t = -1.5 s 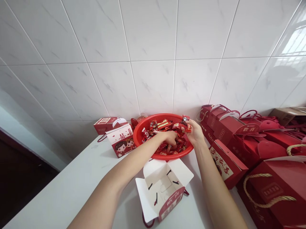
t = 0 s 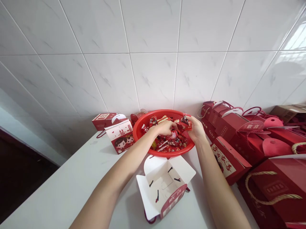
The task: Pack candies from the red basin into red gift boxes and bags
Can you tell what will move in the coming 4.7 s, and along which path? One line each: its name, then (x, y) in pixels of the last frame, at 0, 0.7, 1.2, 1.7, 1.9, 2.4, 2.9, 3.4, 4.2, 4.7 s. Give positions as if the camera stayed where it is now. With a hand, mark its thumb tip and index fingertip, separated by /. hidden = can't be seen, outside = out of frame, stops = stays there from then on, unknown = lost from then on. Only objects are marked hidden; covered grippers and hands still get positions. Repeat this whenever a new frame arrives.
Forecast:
small red gift box with cord handles: (165, 188) (165, 188) (165, 188) (165, 188) (165, 188) (165, 188) (165, 188) (165, 188) (166, 192) (167, 197)
handful of wrapped candies: (186, 122) (187, 123) (186, 123) (187, 123) (188, 122) (188, 123) (187, 125) (158, 206) stops
left hand: (170, 135)/(176, 132) (176, 147)/(183, 145) (179, 124)/(177, 116) (177, 122)/(178, 115) (169, 134)/(173, 134) (170, 143)/(170, 142) (164, 133)/(164, 128) (151, 164)/(152, 163) (148, 180)/(154, 167) (142, 214)/(158, 169)
right hand: (185, 117)/(187, 118) (185, 117)/(187, 116) (182, 119)/(186, 120) (184, 117)/(187, 119) (186, 116)/(188, 118) (185, 116)/(187, 119) (183, 114)/(183, 117) (158, 160)/(166, 165) (162, 175)/(155, 167) (180, 192)/(178, 173)

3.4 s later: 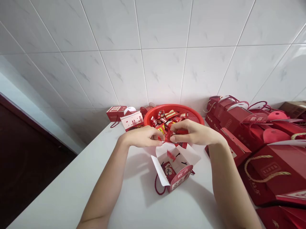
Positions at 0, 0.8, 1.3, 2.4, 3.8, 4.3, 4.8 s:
small red gift box with cord handles: (175, 169) (174, 169) (175, 173) (170, 174) (172, 175) (173, 172) (181, 164)
left hand: (162, 145)/(163, 145) (161, 156)/(164, 149) (158, 176)/(168, 150) (166, 172)/(169, 152) (173, 173)/(168, 163) (165, 181)/(174, 162) (166, 163)/(181, 156)
right hand: (171, 139)/(177, 143) (173, 150)/(167, 146) (187, 166)/(185, 153) unknown

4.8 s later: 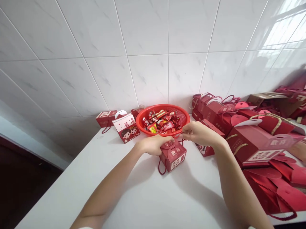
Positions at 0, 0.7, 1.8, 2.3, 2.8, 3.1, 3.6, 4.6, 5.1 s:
small red gift box with cord handles: (173, 155) (180, 155) (194, 182) (198, 182) (191, 174) (188, 174) (198, 178) hidden hidden
left hand: (159, 154)/(172, 146) (170, 137)/(173, 124) (191, 154)/(189, 141) (198, 158)/(196, 146) (201, 167)/(196, 152) (198, 166)/(194, 152) (203, 158)/(198, 146) unknown
right hand: (182, 135)/(188, 139) (183, 127)/(189, 132) (199, 133)/(204, 141) (192, 145)/(193, 142) (207, 170)/(202, 166) (206, 175)/(203, 172) (203, 145)/(208, 153) unknown

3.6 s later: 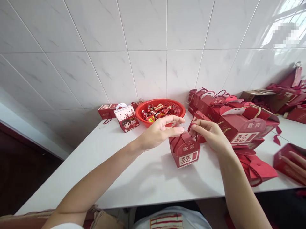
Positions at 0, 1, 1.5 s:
left hand: (187, 129)/(185, 124) (223, 174)/(231, 131) (210, 196)/(220, 190)

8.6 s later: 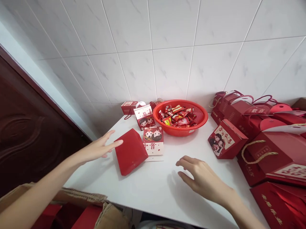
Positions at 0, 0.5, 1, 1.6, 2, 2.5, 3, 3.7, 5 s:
plain red gift bag with slot handle: (131, 151) (128, 145) (129, 139) (139, 143) (145, 136) (138, 130) (137, 128) (134, 124) (134, 124)
red and white cartoon couple gift bag: (153, 142) (152, 142) (152, 142) (183, 163) (183, 163) (180, 156) (176, 151) (163, 137) (174, 150)
left hand: (119, 133)/(112, 129) (129, 163)/(130, 142) (130, 150)/(127, 137) (141, 127)/(137, 131) (142, 137)/(140, 120) (134, 125)/(131, 116) (134, 123)/(132, 114) (156, 129)/(158, 120) (173, 119)/(179, 118)
right hand: (182, 171)/(176, 168) (164, 151)/(163, 150) (159, 141)/(156, 139) (147, 149)/(147, 129) (150, 143)/(153, 129) (177, 176)/(170, 155) (169, 169)/(162, 161) (164, 123)/(172, 128) (176, 129)/(171, 129)

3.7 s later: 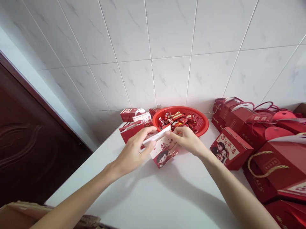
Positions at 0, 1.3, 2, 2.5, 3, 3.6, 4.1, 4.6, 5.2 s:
red and white cartoon couple gift bag: (164, 149) (175, 162) stops
bunch of red and white wrapped candies: hidden hidden hidden (174, 116) (181, 117) (189, 117) stops
left hand: (155, 141)/(157, 130) (173, 128)/(179, 127) (172, 137)/(174, 138) (180, 118)/(177, 121) (175, 114)/(176, 120) (173, 122)/(176, 121) (170, 127)/(167, 124) (172, 131)/(173, 123) (178, 117)/(177, 115)
right hand: (164, 133)/(172, 138) (177, 138)/(171, 137) (181, 139)/(177, 139) (179, 117)/(180, 120) (182, 112)/(182, 118) (187, 107)/(186, 115) (192, 110)/(191, 112) (188, 118)/(190, 111) (186, 115)/(189, 112)

